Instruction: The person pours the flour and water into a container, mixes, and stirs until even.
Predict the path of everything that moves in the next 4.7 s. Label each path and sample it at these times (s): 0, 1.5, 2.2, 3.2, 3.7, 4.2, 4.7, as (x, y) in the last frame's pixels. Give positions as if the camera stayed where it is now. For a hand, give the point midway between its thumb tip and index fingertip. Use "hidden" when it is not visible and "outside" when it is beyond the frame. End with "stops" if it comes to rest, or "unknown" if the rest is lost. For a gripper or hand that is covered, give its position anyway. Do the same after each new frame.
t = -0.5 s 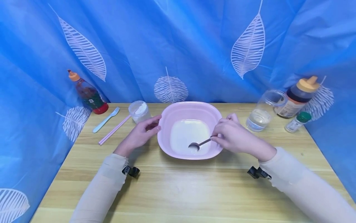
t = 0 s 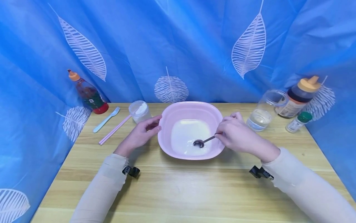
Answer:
dark brown spoon: (205, 141) (201, 144) (188, 138) (195, 139) (206, 125) (192, 139) (202, 123)
right hand: (217, 138) (212, 141) (201, 136) (208, 135) (216, 125) (206, 137) (209, 125)

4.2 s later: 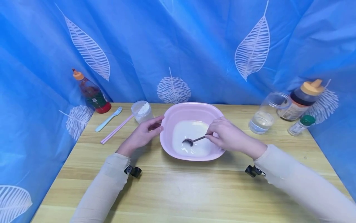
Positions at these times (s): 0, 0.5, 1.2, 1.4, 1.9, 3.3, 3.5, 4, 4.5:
dark brown spoon: (195, 140) (204, 124) (196, 145) (205, 145) (207, 140) (202, 136) (211, 134) (199, 142) (206, 125)
right hand: (208, 138) (212, 126) (208, 142) (217, 141) (218, 139) (215, 137) (222, 135) (213, 141) (214, 127)

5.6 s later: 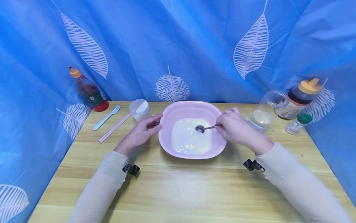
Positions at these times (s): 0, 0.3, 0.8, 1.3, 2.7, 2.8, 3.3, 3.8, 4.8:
dark brown spoon: (206, 128) (187, 130) (208, 137) (208, 123) (201, 138) (194, 138) (203, 122) (194, 138) (191, 137)
right hand: (216, 129) (200, 132) (220, 135) (219, 125) (212, 134) (207, 133) (213, 123) (207, 135) (204, 134)

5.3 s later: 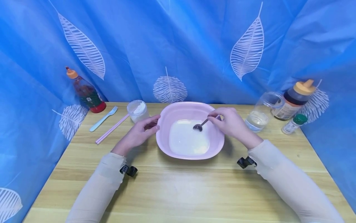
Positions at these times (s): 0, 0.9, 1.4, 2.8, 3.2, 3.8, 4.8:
dark brown spoon: (203, 123) (199, 126) (197, 134) (207, 130) (190, 135) (203, 143) (189, 123)
right hand: (209, 118) (209, 123) (208, 129) (213, 128) (200, 134) (212, 140) (195, 126)

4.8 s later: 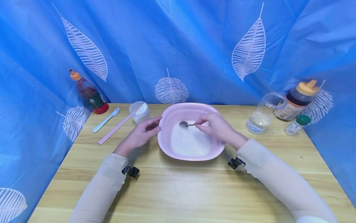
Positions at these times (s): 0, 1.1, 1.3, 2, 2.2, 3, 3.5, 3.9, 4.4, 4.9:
dark brown spoon: (190, 125) (195, 142) (191, 138) (208, 135) (199, 141) (209, 132) (188, 139) (202, 126) (207, 135) (216, 132)
right hand: (197, 127) (207, 141) (203, 140) (217, 136) (210, 140) (218, 132) (200, 138) (210, 127) (220, 137) (232, 136)

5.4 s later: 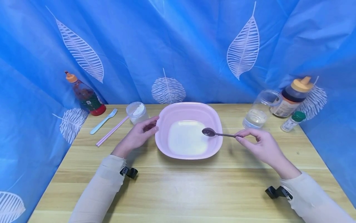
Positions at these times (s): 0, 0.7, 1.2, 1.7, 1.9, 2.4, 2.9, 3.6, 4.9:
dark brown spoon: (220, 134) (224, 136) (217, 138) (205, 134) (203, 126) (198, 130) (201, 126) (204, 133) (190, 131)
right hand: (238, 139) (243, 147) (235, 142) (216, 126) (214, 120) (209, 125) (212, 123) (216, 128) (204, 130)

